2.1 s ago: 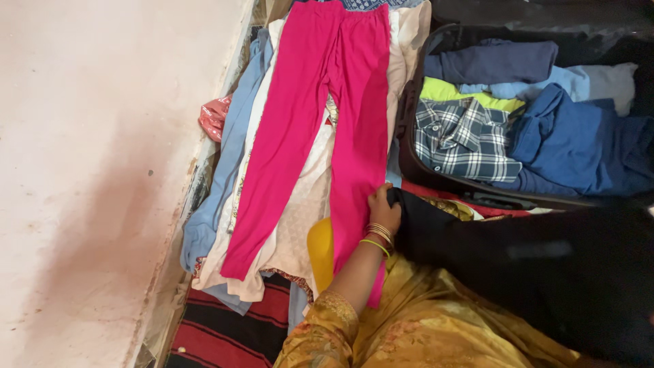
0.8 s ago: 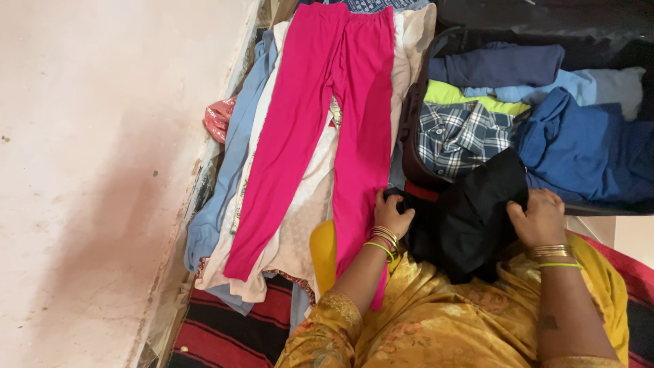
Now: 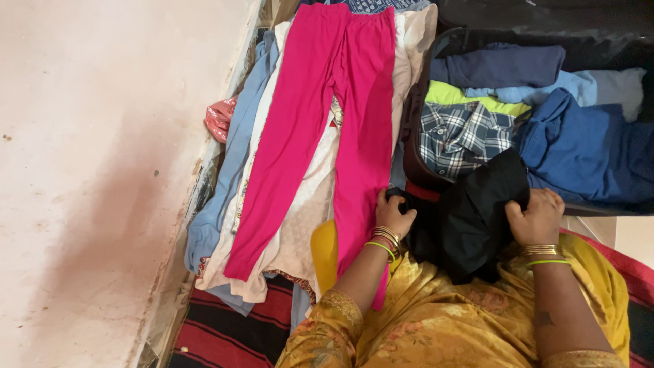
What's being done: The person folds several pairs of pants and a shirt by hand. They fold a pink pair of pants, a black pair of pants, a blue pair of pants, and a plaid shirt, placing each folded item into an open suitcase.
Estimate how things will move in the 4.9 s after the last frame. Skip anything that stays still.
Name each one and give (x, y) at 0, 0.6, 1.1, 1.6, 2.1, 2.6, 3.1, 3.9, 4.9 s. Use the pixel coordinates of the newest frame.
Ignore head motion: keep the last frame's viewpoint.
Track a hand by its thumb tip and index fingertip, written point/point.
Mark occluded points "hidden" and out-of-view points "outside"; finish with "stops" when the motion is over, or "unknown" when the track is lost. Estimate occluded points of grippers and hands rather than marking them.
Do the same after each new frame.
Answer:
black pants: (469, 220) (469, 220) (469, 219) (467, 218) (457, 210) (439, 212) (432, 202) (472, 198) (445, 206)
left hand: (414, 211)/(401, 200) (414, 212)/(402, 200) (414, 211)/(402, 200) (413, 210)/(401, 198) (459, 258)/(456, 212) (446, 244)/(420, 197) (433, 232)/(413, 199) (360, 180)/(362, 172) (375, 195)/(366, 205)
right hand: (512, 202)/(520, 201) (512, 203)/(520, 201) (512, 203)/(520, 201) (508, 203)/(522, 194) (469, 214)/(463, 206) (454, 240)/(449, 209) (420, 258)/(431, 222) (557, 201)/(558, 192) (521, 210)/(499, 234)

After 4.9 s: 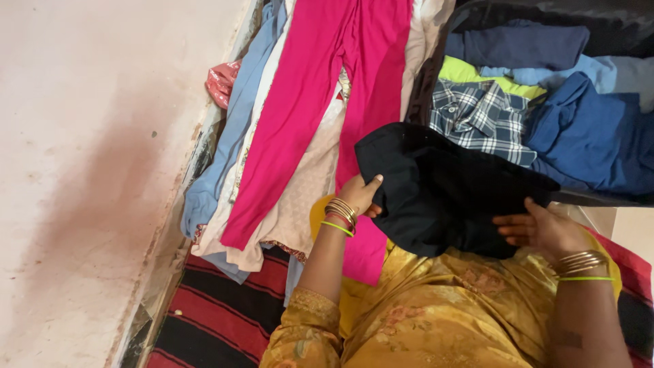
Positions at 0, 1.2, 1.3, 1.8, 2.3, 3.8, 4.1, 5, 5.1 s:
black pants: (450, 192) (402, 87) (383, 87) (286, 109) (360, 226) (351, 73) (348, 74) (350, 78) (344, 79)
left hand: (380, 176)/(370, 186) (231, 79)/(203, 47) (202, 79)/(177, 48) (33, 158)/outside (199, 269)/(208, 257) (333, 181)/(323, 165) (306, 192)/(278, 186) (252, 197)/(231, 184) (224, 205)/(210, 200)
right hand: (526, 200)/(501, 223) (566, 118)/(547, 125) (559, 126)/(540, 122) (571, 104)/(534, 93) (546, 252)/(490, 225) (410, 226)/(405, 224) (401, 215)/(399, 212) (359, 192)/(359, 185) (360, 189)/(359, 181)

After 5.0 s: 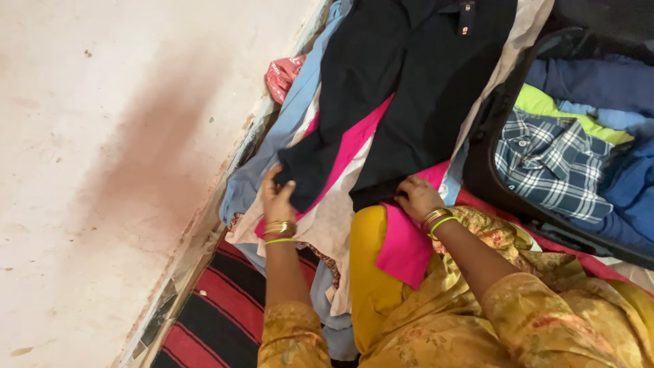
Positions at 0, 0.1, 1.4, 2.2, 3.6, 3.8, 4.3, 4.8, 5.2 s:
black pants: (411, 84) (405, 84) (401, 80) (393, 84) (394, 94) stops
left hand: (293, 185)/(276, 169) (266, 188)/(254, 180) (303, 210)/(297, 201) (232, 186)/(228, 185) (350, 264)/(357, 260) (348, 275)/(357, 272) (401, 251)/(400, 226) (473, 211)/(480, 174) (466, 208)/(472, 176)
right hand: (399, 198)/(399, 191) (401, 194)/(402, 187) (405, 229)/(407, 212) (413, 227)/(414, 218) (409, 290)/(400, 277) (398, 295)/(388, 283) (400, 316)/(392, 304) (477, 263)/(467, 239) (524, 220)/(548, 190)

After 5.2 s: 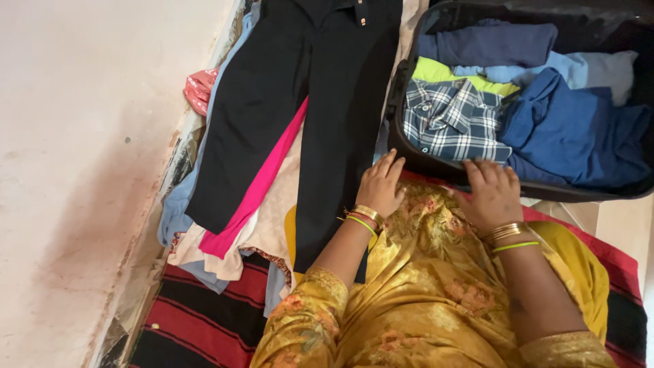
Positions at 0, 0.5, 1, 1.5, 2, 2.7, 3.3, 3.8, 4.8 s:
left hand: (403, 189)/(403, 158) (409, 185)/(419, 150) (409, 190)/(421, 151) (408, 191)/(421, 150) (409, 190)/(422, 149) (409, 188)/(422, 151) (410, 186)/(421, 152) (409, 190)/(422, 156) (407, 192)/(420, 158)
right hand: (453, 192)/(467, 159) (458, 191)/(465, 163) (453, 186)/(466, 166) (455, 189)/(465, 165) (457, 189)/(466, 163) (463, 190)/(476, 155) (529, 167)/(535, 159) (529, 166)/(557, 129) (536, 163)/(569, 137)

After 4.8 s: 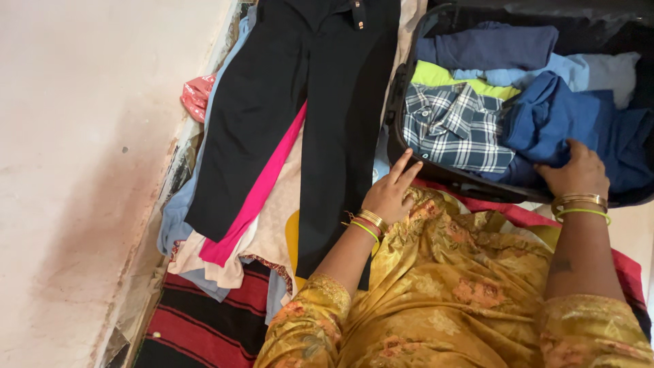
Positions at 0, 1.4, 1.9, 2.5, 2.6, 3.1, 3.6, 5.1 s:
navy and white plaid shirt: (455, 126) (455, 126) (455, 126) (455, 121) (457, 120) (457, 105) (455, 112) (453, 120)
left hand: (408, 198)/(420, 163) (409, 197)/(416, 169) (408, 195)/(414, 164) (412, 194)/(415, 167) (411, 193)/(415, 169) (412, 194)/(414, 173) (413, 195)/(415, 178) (411, 193)/(410, 182)
right hand: (537, 167)/(571, 141) (542, 169)/(562, 148) (532, 166)/(553, 144) (455, 171)/(457, 140) (455, 169)/(457, 140) (477, 135)/(494, 122) (451, 161)/(459, 144) (532, 168)/(537, 167)

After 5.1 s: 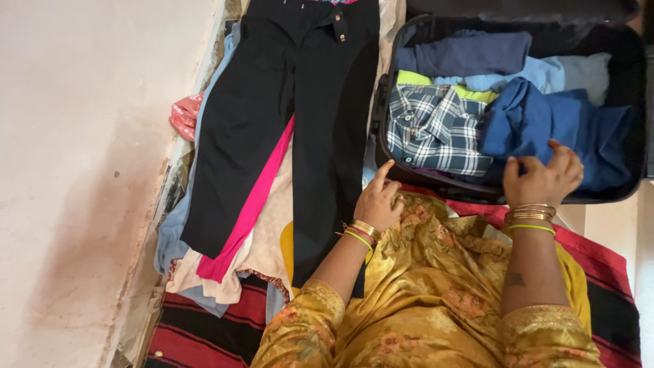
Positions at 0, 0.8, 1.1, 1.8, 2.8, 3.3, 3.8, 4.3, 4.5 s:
royal blue folded pants: (554, 131) (555, 138) (551, 133) (549, 133) (518, 128) (506, 128) (516, 124) (478, 128) (461, 130)
right hand: (515, 168)/(520, 166) (502, 167)/(510, 172) (502, 165)/(509, 164) (493, 161)/(508, 154) (460, 168)/(484, 154) (444, 168)/(462, 153) (478, 159)/(493, 144) (423, 183)/(444, 154) (409, 197)/(421, 170)

